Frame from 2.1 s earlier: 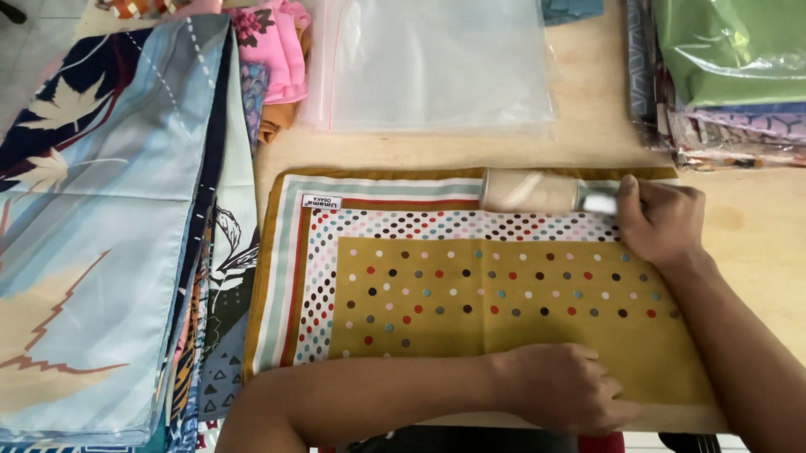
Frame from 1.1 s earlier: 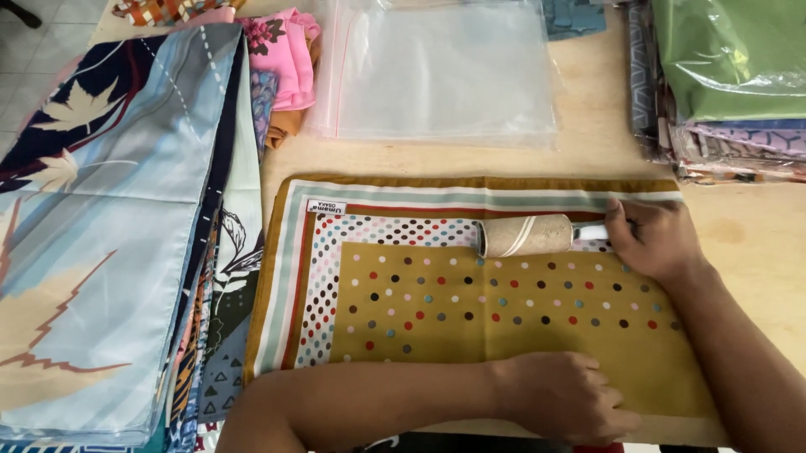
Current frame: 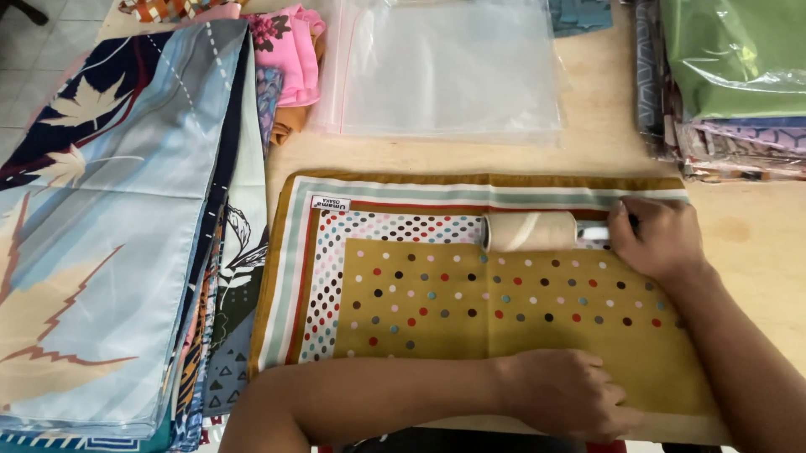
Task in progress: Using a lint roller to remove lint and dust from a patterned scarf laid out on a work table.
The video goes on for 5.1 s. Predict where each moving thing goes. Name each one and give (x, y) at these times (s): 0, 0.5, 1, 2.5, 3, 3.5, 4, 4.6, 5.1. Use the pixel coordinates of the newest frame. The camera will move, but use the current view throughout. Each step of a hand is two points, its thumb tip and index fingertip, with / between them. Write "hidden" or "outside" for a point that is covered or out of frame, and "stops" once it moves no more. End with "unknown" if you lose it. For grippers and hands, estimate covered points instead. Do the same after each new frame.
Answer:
lint roller with white handle: (544, 230) (545, 202) (551, 255) (545, 228) (552, 196) (541, 242) (553, 182) (538, 195) (438, 260)
left hand: (617, 416)/(608, 420) (619, 418)/(603, 421) (618, 418)/(606, 421) (619, 416)/(604, 422) (616, 412)/(605, 421) (614, 412)/(605, 420) (616, 409)/(606, 421) (622, 422)/(619, 426) (323, 167)/(319, 178)
right hand: (623, 206)/(635, 239) (630, 195)/(637, 235) (625, 205)/(638, 238) (626, 200)/(634, 238) (636, 197)/(638, 234) (621, 206)/(630, 238) (637, 186)/(641, 228) (611, 194)/(624, 212) (506, 259)/(519, 269)

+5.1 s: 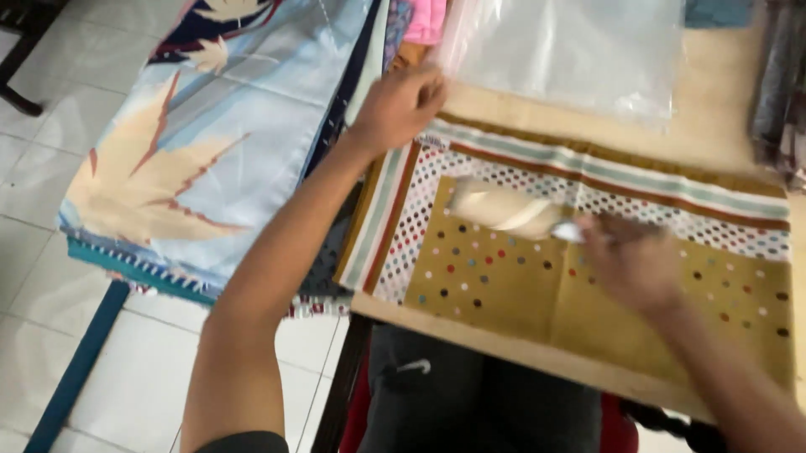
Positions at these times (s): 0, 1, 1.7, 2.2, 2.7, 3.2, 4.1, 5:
lint roller with white handle: (519, 214) (441, 234) (426, 290) (435, 285) (426, 338) (447, 234) (525, 305) (443, 254)
left hand: (447, 99)/(441, 108) (444, 111)/(428, 122) (443, 114)/(429, 121) (438, 113)/(429, 121) (438, 113)/(428, 123) (442, 115)/(432, 120) (436, 119)/(421, 126) (443, 112)/(425, 123)
right hand: (590, 223)/(596, 237) (496, 280)/(509, 272) (488, 306)/(508, 299) (496, 307)/(499, 297) (500, 322)/(502, 298) (500, 275)/(512, 265) (517, 302)/(520, 291) (505, 278)/(509, 273)

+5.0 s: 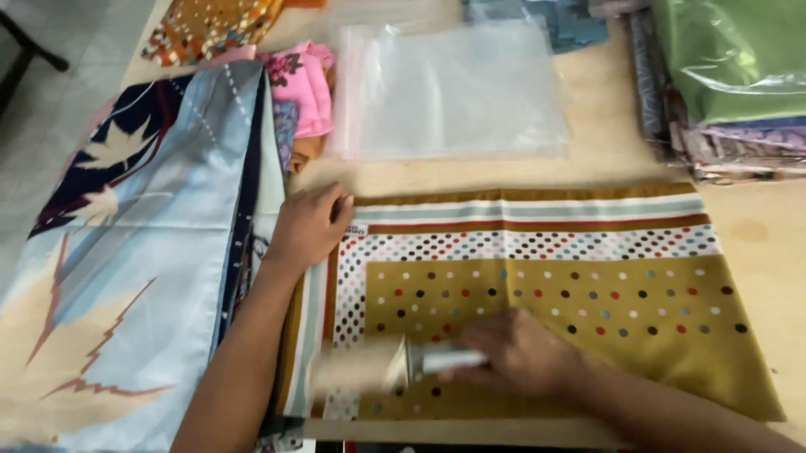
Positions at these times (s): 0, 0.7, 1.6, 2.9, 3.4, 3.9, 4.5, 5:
lint roller with white handle: (375, 365) (376, 370) (382, 439) outside (690, 299) (695, 212) (722, 274) (737, 206)
left hand: (348, 200)/(333, 216) (348, 200)/(333, 216) (346, 201)/(333, 215) (350, 202)/(340, 212) (630, 449)/(624, 434) (646, 445)/(660, 411) outside/(775, 398) outside/(784, 401)
right hand: (443, 377)/(452, 360) (443, 383)/(457, 369) (443, 405)/(463, 387) (471, 431)/(491, 400) (792, 283)/outside (800, 228)/outside outside outside

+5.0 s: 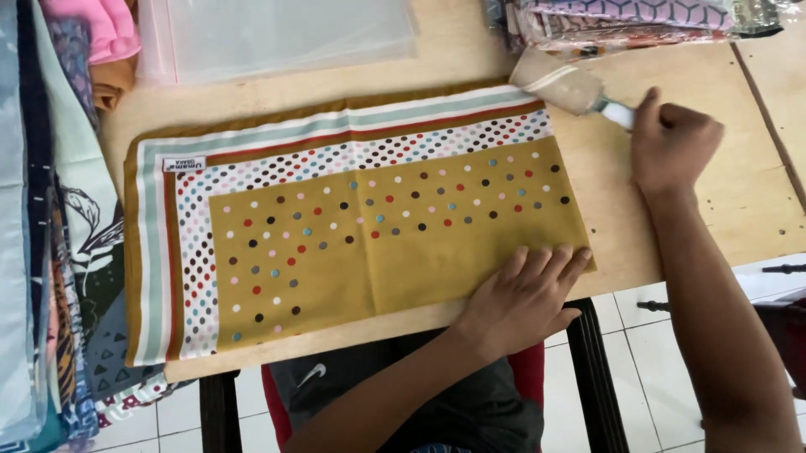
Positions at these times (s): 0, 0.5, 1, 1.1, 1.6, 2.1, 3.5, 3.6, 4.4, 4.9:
lint roller with white handle: (567, 87) (543, 157) (540, 207) (520, 165) (552, 254) (580, 253) (541, 219) (563, 263) (606, 149) outside
left hand: (577, 313)/(586, 253) (432, 115)/(461, 87) (447, 118)/(467, 96) (447, 118)/(466, 95) (445, 117)/(467, 95) (444, 120)/(465, 97) (444, 120)/(465, 97) (445, 119)/(466, 95) (448, 117)/(463, 81) (446, 116)/(450, 66)
right hand: (648, 91)/(652, 146) (611, 118)/(633, 171) (588, 139)/(609, 176) (590, 132)/(613, 170) (601, 182)/(609, 205) (633, 173)/(630, 205) (621, 164)/(621, 190) (623, 169)/(627, 199) (688, 127)/(670, 141) outside

